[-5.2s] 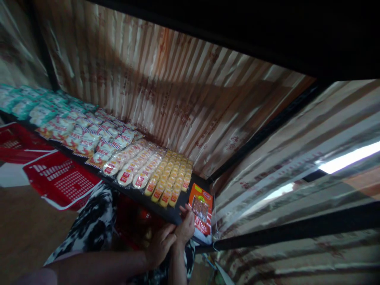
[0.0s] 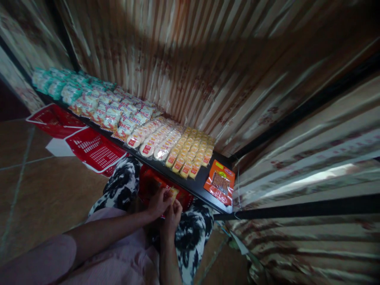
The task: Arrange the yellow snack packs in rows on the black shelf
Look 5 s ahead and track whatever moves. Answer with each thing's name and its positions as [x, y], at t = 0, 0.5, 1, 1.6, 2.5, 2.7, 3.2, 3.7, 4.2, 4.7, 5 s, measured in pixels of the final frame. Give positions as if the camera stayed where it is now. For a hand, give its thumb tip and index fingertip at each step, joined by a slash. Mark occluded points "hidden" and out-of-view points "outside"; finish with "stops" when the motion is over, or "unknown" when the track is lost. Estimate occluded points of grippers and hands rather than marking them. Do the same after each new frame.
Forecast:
yellow snack pack: [173, 193] [178, 192] [186, 194] [192, 194] [198, 191] [199, 192] [201, 189] [200, 189] [203, 187] [204, 184] [207, 182]
left hand: [170, 197]/[171, 191] [174, 196]/[175, 190] [183, 194]/[187, 194] [188, 194]/[191, 193] [194, 192]/[198, 192] [195, 192]/[199, 193] [201, 190]/[197, 189] [198, 192]/[196, 190] [196, 191]/[199, 189] [198, 192]/[201, 185] [203, 192]/[206, 183]
right hand: [172, 200]/[175, 199] [179, 202]/[177, 200] [193, 205]/[190, 201] [198, 205]/[196, 200] [203, 205]/[200, 199] [204, 205]/[202, 199] [205, 202]/[202, 196] [201, 198]/[200, 195] [202, 195]/[201, 191] [205, 191]/[203, 189] [207, 188]/[206, 185]

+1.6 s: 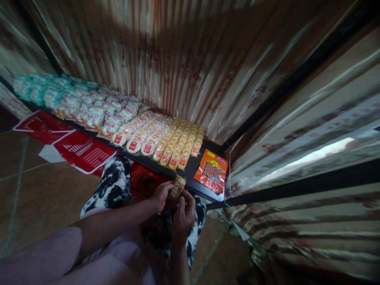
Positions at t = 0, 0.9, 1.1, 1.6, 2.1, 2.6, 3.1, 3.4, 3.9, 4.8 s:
yellow snack pack: [178, 187] [184, 183] [185, 183] [187, 181] [187, 180] [190, 179] [191, 176] [195, 173] [195, 170] [197, 156]
left hand: [175, 187]/[178, 186] [182, 185]/[184, 184] [182, 185]/[186, 185] [187, 182]/[183, 182] [185, 184]/[183, 182] [183, 183]/[186, 181] [184, 184]/[188, 177] [190, 183]/[193, 174] [191, 180]/[194, 172] [198, 168]/[203, 162]
right hand: [183, 197]/[183, 192] [186, 197]/[184, 191] [188, 197]/[186, 191] [190, 193]/[188, 188] [186, 190]/[187, 187] [187, 187]/[188, 182] [191, 182]/[192, 180] [194, 179]/[195, 177] [193, 175]/[193, 174] [199, 160]/[198, 158]

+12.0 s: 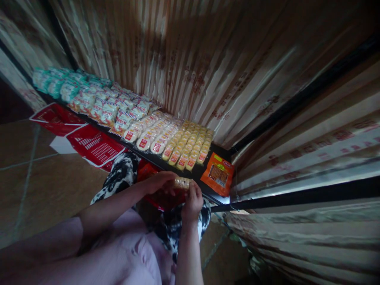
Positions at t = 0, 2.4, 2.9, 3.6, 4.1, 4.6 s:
yellow snack pack: [182, 183] [199, 186] [203, 185] [208, 174] [205, 169] [206, 162]
left hand: [178, 177]/[180, 182] [191, 180]/[190, 174] [194, 189]/[197, 181] [204, 181]/[207, 176] [204, 177]/[206, 169] [207, 172]/[212, 168]
right hand: [192, 184]/[191, 181] [204, 192]/[208, 186] [202, 192]/[203, 191] [206, 181]/[207, 178] [203, 175]/[204, 172] [207, 169]/[208, 166]

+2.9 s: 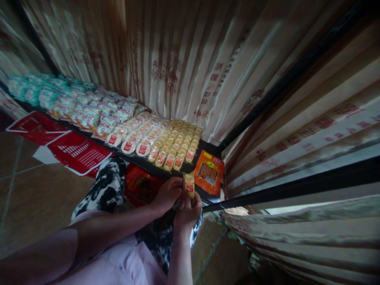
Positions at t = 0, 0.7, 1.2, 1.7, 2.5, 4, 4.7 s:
yellow snack pack: [189, 185] [194, 174] [191, 168] [192, 161] [189, 159] stops
left hand: [180, 190]/[183, 182] [190, 181]/[194, 175] [190, 176]/[193, 167] [193, 171]/[198, 166] [193, 173]/[196, 166] [192, 173]/[195, 166] [191, 169]/[195, 164]
right hand: [189, 193]/[191, 191] [193, 180]/[195, 177] [191, 174]/[193, 171] [194, 168]/[196, 164] [191, 167]/[190, 165] [197, 160]/[195, 157] [203, 157]/[196, 153]

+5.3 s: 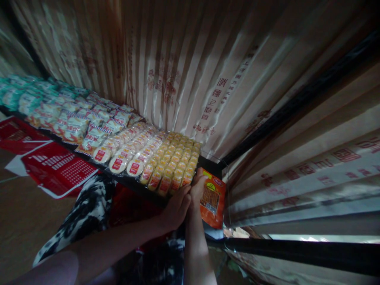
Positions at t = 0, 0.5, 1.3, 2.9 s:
right hand: [206, 176]/[199, 168] [208, 172]/[201, 166] [207, 163]/[201, 157] [210, 154]/[201, 150]

